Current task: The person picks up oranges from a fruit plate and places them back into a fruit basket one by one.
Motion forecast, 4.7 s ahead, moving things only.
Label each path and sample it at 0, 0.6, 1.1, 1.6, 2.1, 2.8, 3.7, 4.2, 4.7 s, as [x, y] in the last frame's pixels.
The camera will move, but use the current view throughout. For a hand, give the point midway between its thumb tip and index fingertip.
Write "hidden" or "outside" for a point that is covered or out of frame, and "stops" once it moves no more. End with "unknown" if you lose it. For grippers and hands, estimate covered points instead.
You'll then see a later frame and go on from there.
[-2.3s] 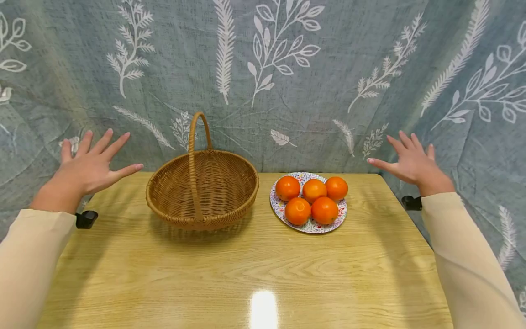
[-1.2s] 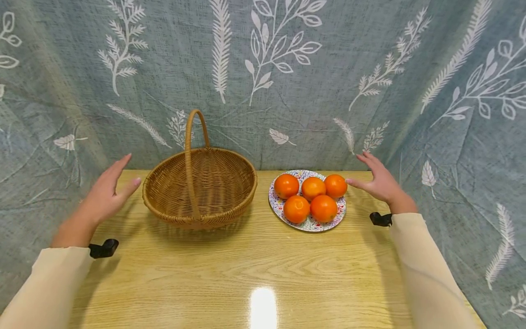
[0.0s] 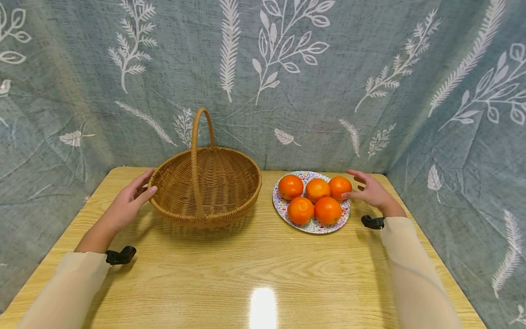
orange: [340, 188] [341, 187] [340, 188] [340, 188] [346, 185] [342, 174] [300, 170] [280, 169] [260, 166]
right hand: [331, 182] [328, 185] [327, 184] [327, 185] [333, 182] [329, 172] [289, 167] [270, 165] [251, 161]

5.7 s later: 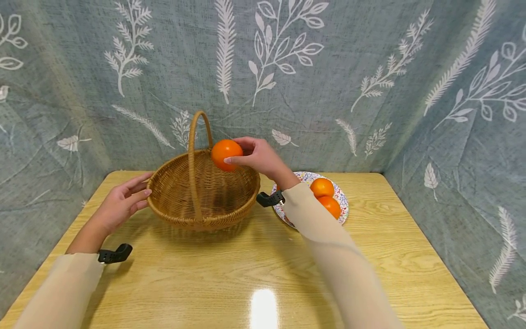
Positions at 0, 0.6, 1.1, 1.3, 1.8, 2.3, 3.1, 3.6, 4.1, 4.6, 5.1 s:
orange: [227, 155] [197, 161] [186, 169] [186, 175] [192, 179] [194, 186] [207, 200] stops
right hand: [218, 152] [194, 158] [187, 165] [188, 169] [191, 178] [196, 182] [205, 164] [246, 163] [295, 179] [320, 195] [320, 207]

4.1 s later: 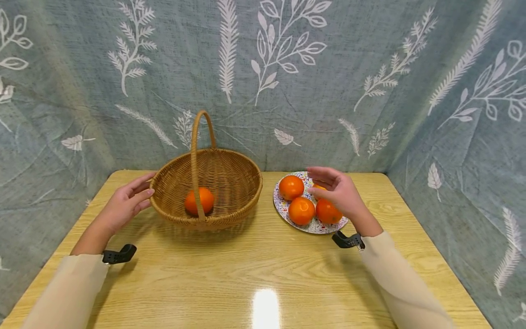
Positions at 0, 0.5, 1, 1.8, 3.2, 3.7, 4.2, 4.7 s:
orange: [329, 211] [329, 211] [329, 211] [329, 210] [332, 210] [328, 204] [317, 194] [299, 185]
right hand: [297, 178] [322, 195] [322, 206] [317, 206] [319, 205] [316, 199] [304, 190] [287, 182]

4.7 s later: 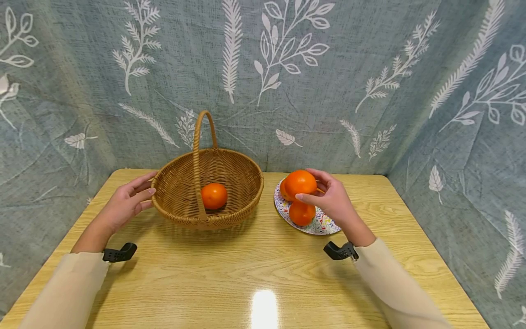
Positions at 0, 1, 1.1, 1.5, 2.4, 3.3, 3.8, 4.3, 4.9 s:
orange: [301, 186] [275, 173] [273, 171] [262, 166] [229, 151] [205, 149] [198, 158] [198, 165] [198, 171]
right hand: [289, 182] [264, 168] [262, 167] [252, 161] [220, 149] [196, 147] [192, 157] [192, 163] [193, 167]

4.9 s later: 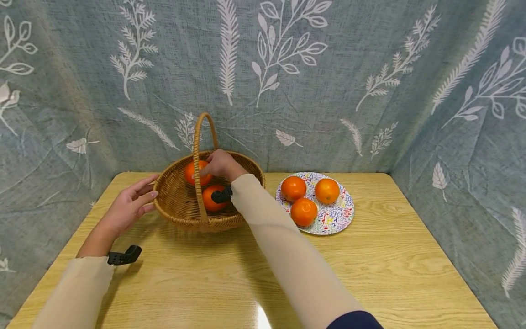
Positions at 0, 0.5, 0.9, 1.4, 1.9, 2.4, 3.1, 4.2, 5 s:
orange: [198, 174] [200, 179] [204, 186] [200, 204] stops
right hand: [193, 169] [194, 179] [197, 178] [203, 162] [235, 154] [275, 159] [312, 175] [316, 184] [314, 186]

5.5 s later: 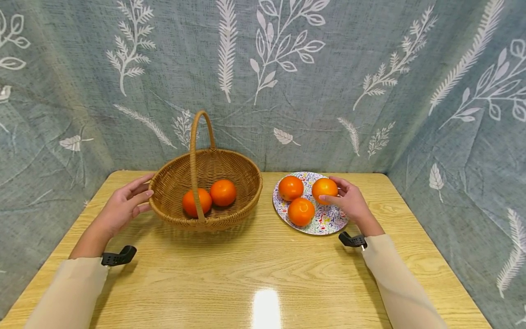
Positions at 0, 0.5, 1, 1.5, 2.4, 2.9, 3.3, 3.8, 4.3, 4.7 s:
orange: [325, 191] [320, 189] [310, 182] [296, 175] [261, 165] [251, 163] [240, 162] [226, 163] [215, 160] [213, 156]
right hand: [312, 185] [309, 183] [299, 178] [284, 172] [251, 162] [240, 160] [229, 159] [217, 160] [206, 157] [204, 154]

